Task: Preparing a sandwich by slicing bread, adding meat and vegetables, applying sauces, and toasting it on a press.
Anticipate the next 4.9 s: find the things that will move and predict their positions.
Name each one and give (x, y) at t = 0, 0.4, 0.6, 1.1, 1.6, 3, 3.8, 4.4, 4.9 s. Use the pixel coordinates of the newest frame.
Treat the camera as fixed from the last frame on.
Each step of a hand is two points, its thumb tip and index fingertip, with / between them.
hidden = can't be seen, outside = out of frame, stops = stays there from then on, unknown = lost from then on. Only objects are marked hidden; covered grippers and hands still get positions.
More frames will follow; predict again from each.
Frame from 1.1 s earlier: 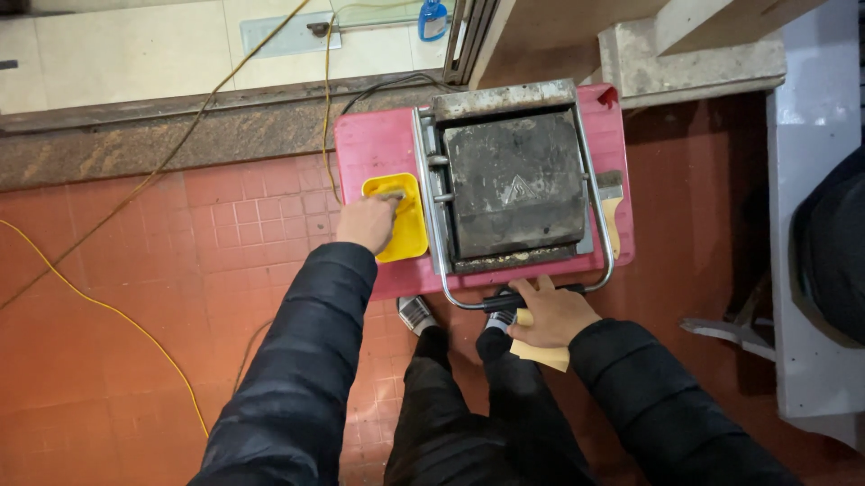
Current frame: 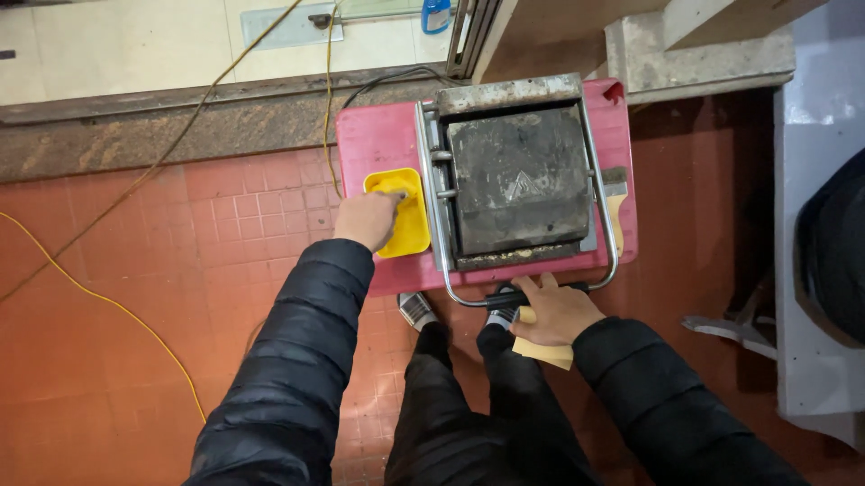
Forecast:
wooden-handled butter brush: (396, 197) (402, 207) (398, 219) (401, 245) stops
brown paper wrapper: (542, 347) (540, 347) (541, 348) (542, 325) (398, 441) (445, 441) (578, 282) (727, 45) outside
sandwich press lid with handle: (520, 182) (520, 182) (520, 182) (520, 182) (520, 182) (520, 182) (517, 167) (556, 102) (559, 95)
metal tongs: hidden hidden hidden hidden hidden hidden (409, 374) (487, 257) (496, 239)
toasted baguette sandwich: hidden hidden hidden hidden hidden hidden hidden (504, 181) (494, 202)
left hand: (393, 208)/(396, 206) (395, 217)/(400, 215) (397, 233)/(404, 227) (395, 301)/(400, 280) (448, 484)/(418, 464) outside (441, 420)/(410, 405) (493, 293)/(495, 285) (502, 275)/(492, 263)
right hand: (509, 326)/(515, 282) (510, 327)/(514, 284) (510, 325)/(514, 284) (517, 315)/(510, 264) (397, 367)/(389, 393) (399, 440)/(394, 445) (548, 284)/(550, 256) (649, 59)/(657, 67) (648, 21)/(671, 44)

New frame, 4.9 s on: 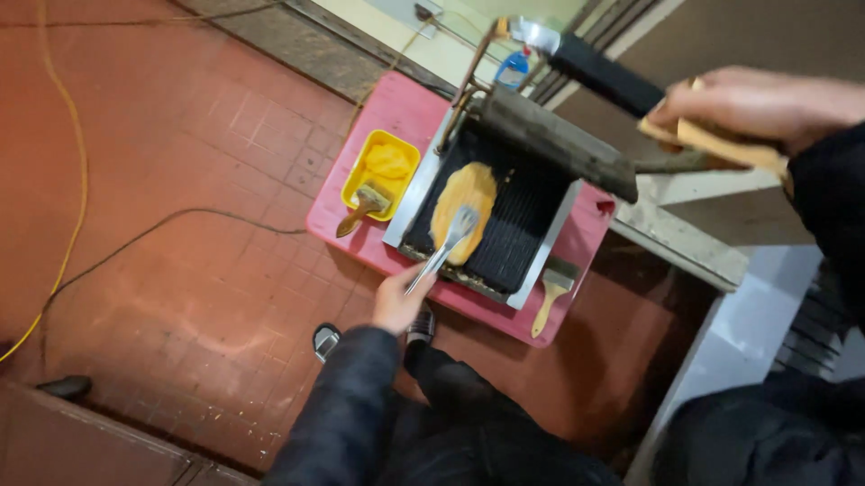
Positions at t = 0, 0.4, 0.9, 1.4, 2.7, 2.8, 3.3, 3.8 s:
brown paper wrapper: (716, 140) (519, 327) (476, 328) (154, 423) outside outside outside outside
sandwich press lid with handle: (561, 142) (496, 203) (478, 227) (340, 361) hidden hidden hidden hidden
metal tongs: (445, 247) (286, 347) (210, 435) outside outside outside outside outside
toasted baguette sandwich: (462, 211) (278, 312) (168, 407) outside outside outside outside outside
left hand: (430, 277)/(429, 267) (284, 400)/(286, 381) outside/(219, 461) outside outside outside outside outside
right hand: (651, 120)/(657, 149) (488, 326)/(501, 282) (453, 325)/(473, 293) (100, 381)/(100, 419) outside outside outside outside

